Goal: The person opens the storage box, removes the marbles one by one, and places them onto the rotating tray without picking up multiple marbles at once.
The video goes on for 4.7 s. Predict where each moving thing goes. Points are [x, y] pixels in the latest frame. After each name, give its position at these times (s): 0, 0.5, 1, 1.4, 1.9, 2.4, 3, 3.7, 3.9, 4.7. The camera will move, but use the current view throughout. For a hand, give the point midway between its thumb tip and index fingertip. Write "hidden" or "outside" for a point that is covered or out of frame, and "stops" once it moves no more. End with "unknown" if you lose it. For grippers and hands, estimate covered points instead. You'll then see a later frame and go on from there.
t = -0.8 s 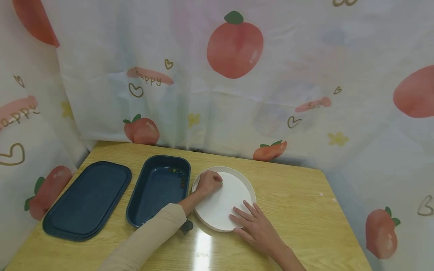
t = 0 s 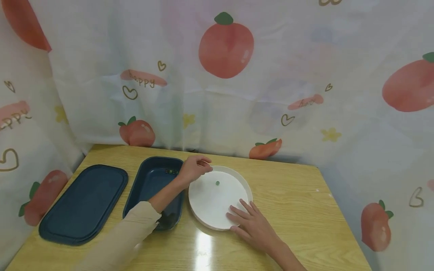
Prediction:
brown glass marble: hidden hidden hidden hidden hidden [167, 171] [172, 164] [206, 171] [213, 176] [217, 186]
left hand: [220, 165] [187, 157] [175, 161] [176, 166] [177, 170] [175, 170] [181, 163] [215, 171] [221, 175] [225, 185]

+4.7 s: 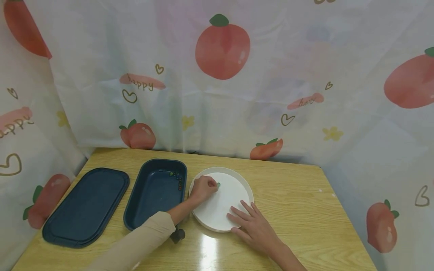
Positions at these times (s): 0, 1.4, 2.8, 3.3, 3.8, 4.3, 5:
left hand: [225, 187] [224, 181] [183, 164] [180, 169] [180, 172] [179, 172] [180, 169]

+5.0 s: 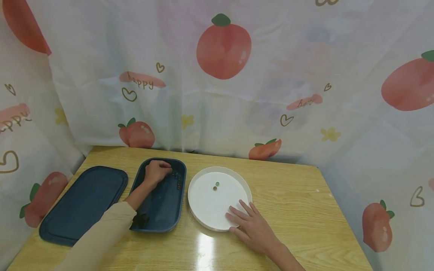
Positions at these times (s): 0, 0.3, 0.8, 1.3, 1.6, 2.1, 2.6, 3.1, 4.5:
yellow glass marble: [171, 169] [175, 165] [193, 162] [207, 170] [209, 174] [213, 179] [213, 181] stops
left hand: [179, 168] [183, 162] [201, 161] [216, 169] [218, 173] [221, 178] [220, 181] [221, 181] [223, 177]

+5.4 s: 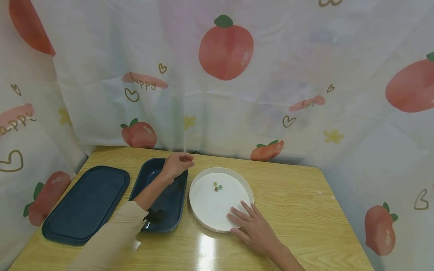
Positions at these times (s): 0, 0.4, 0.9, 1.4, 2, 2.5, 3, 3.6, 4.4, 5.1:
olive green glass marble: hidden hidden hidden hidden [175, 175] [174, 173] [178, 166] [197, 169] [216, 173] [219, 174]
left hand: [202, 161] [189, 162] [184, 167] [184, 171] [184, 173] [182, 171] [186, 164] [206, 168] [224, 173] [227, 173]

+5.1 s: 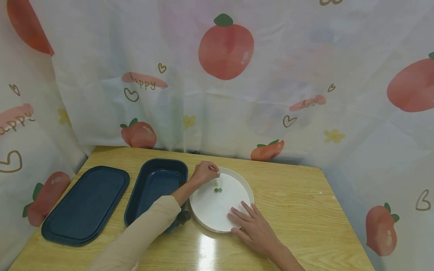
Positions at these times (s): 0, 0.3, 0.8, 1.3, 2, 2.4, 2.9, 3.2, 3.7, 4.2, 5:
left hand: [227, 173] [227, 175] [227, 178] [227, 179] [227, 179] [227, 179] [231, 172] [230, 168] [208, 161] [191, 165] [186, 169]

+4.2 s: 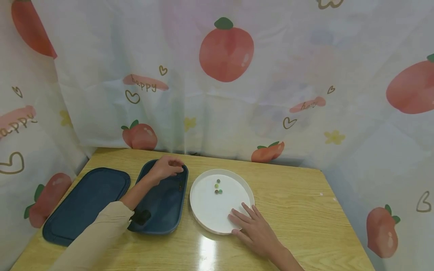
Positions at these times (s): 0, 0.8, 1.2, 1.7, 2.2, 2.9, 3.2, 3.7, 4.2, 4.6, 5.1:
dark glass marble: hidden hidden hidden [178, 176] [178, 177] [178, 176] [178, 176] [178, 174] [182, 166] [194, 166] [210, 174]
left hand: [191, 166] [187, 170] [186, 172] [186, 174] [186, 174] [187, 175] [186, 174] [187, 171] [190, 164] [202, 166] [218, 174]

